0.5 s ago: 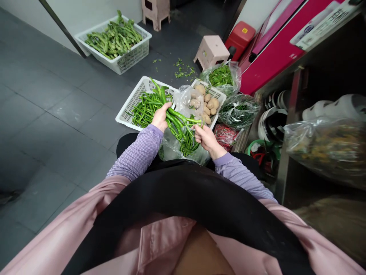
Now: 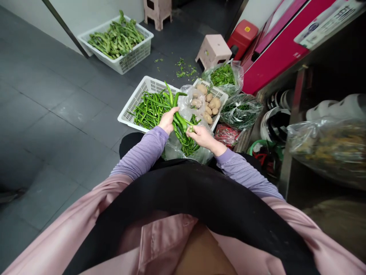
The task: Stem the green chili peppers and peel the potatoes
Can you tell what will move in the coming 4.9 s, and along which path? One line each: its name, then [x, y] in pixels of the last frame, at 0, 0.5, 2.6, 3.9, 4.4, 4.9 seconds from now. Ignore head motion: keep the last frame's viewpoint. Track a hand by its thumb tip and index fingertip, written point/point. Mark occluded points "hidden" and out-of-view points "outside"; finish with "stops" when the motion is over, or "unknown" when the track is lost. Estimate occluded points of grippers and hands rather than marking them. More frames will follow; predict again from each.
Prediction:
bunch of green chili peppers: [178, 117] [174, 114] [171, 114] hidden [147, 92] hidden
left hand: [179, 103]/[176, 108] [174, 102]/[170, 105] [165, 94]/[167, 103] unknown
right hand: [184, 132]/[188, 137] [178, 132]/[179, 130] [178, 137]/[181, 142] [181, 152]/[175, 153] [186, 153]/[186, 154] [193, 149]/[193, 151]

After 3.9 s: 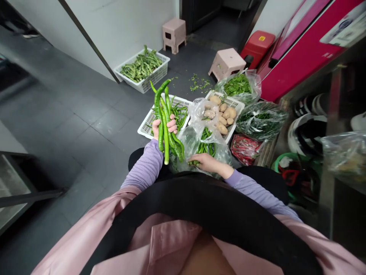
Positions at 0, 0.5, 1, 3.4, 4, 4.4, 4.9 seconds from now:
bunch of green chili peppers: hidden hidden hidden [200, 147] [197, 145] [198, 145] [189, 141]
right hand: [192, 162]/[187, 163] [200, 163]/[200, 164] [207, 159]/[207, 161] [231, 158]/[227, 158] [211, 144]/[216, 149] [205, 155]/[205, 152] [218, 161]/[218, 160]

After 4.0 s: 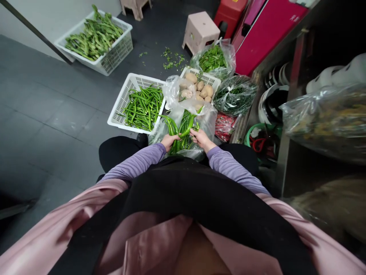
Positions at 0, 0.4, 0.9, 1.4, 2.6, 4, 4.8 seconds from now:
bunch of green chili peppers: [173, 131] [174, 131] [162, 127] [171, 139] [155, 112] [154, 108] [154, 106]
clear plastic bag of green chilies: [185, 132] [185, 132] [182, 132] [183, 137] [176, 135] stops
left hand: [181, 138]/[182, 134] [181, 134]/[180, 132] [167, 125]/[167, 123] [176, 143]/[175, 142] [149, 95]/[155, 95] [151, 94]/[153, 99] [149, 92]/[153, 98]
right hand: [186, 127]/[193, 132] [183, 139]/[183, 137] [197, 143]/[197, 142] [191, 116]/[189, 111] [190, 126]/[190, 135] [174, 128]/[176, 132] [172, 131]/[175, 133]

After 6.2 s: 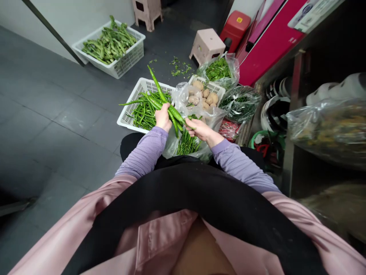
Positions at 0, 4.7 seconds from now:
left hand: [169, 100]/[167, 104] [195, 133]/[192, 125]
right hand: [182, 120]/[187, 127] [202, 113]/[204, 105]

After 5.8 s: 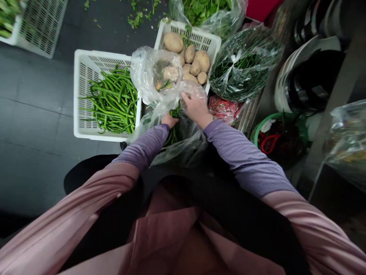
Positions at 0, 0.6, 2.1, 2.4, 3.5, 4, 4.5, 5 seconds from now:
bunch of long green chili peppers: [174, 117] [171, 127] [180, 133] [158, 142] [86, 124] [90, 138] [93, 135] [95, 133]
clear plastic bag of green chilies: [176, 131] [167, 154] [173, 171] [174, 167] [153, 175] stops
left hand: [179, 121]/[176, 114] [179, 131]/[175, 125] [183, 146]/[181, 138] [165, 142]/[159, 136] [7, 103]/[37, 112] outside/[31, 119] [27, 109]/[53, 112] [33, 104]/[57, 110]
right hand: [186, 104]/[183, 92] [177, 130]/[173, 111] [181, 136]/[178, 114] [179, 148]/[174, 140] [182, 166]/[180, 166] [130, 145]/[135, 139] [111, 138]/[129, 132] [142, 152]/[149, 147]

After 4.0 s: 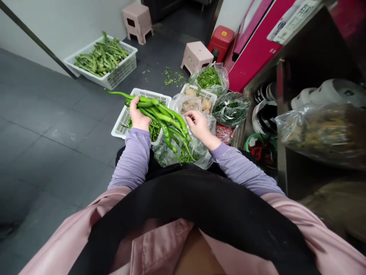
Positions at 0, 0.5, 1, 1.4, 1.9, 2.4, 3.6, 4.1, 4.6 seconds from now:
left hand: [138, 91]/[143, 99] [148, 94]/[148, 100] [148, 94]/[147, 101] [149, 95]/[147, 101] [149, 98]/[148, 101] [151, 100]/[150, 103] [151, 97]/[149, 102] [148, 98]/[147, 101] [147, 98]/[147, 101]
right hand: [183, 116]/[182, 118] [172, 114]/[178, 116] [181, 129]/[184, 129] [187, 120]/[191, 122] [188, 135]/[186, 134] [189, 129]/[190, 129] unknown

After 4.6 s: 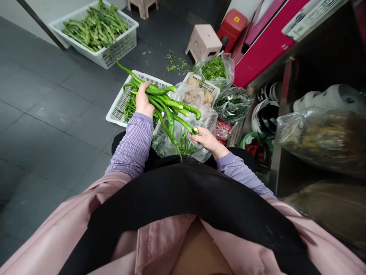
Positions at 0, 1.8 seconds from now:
right hand: [189, 138]/[193, 140] [181, 134]/[184, 133]

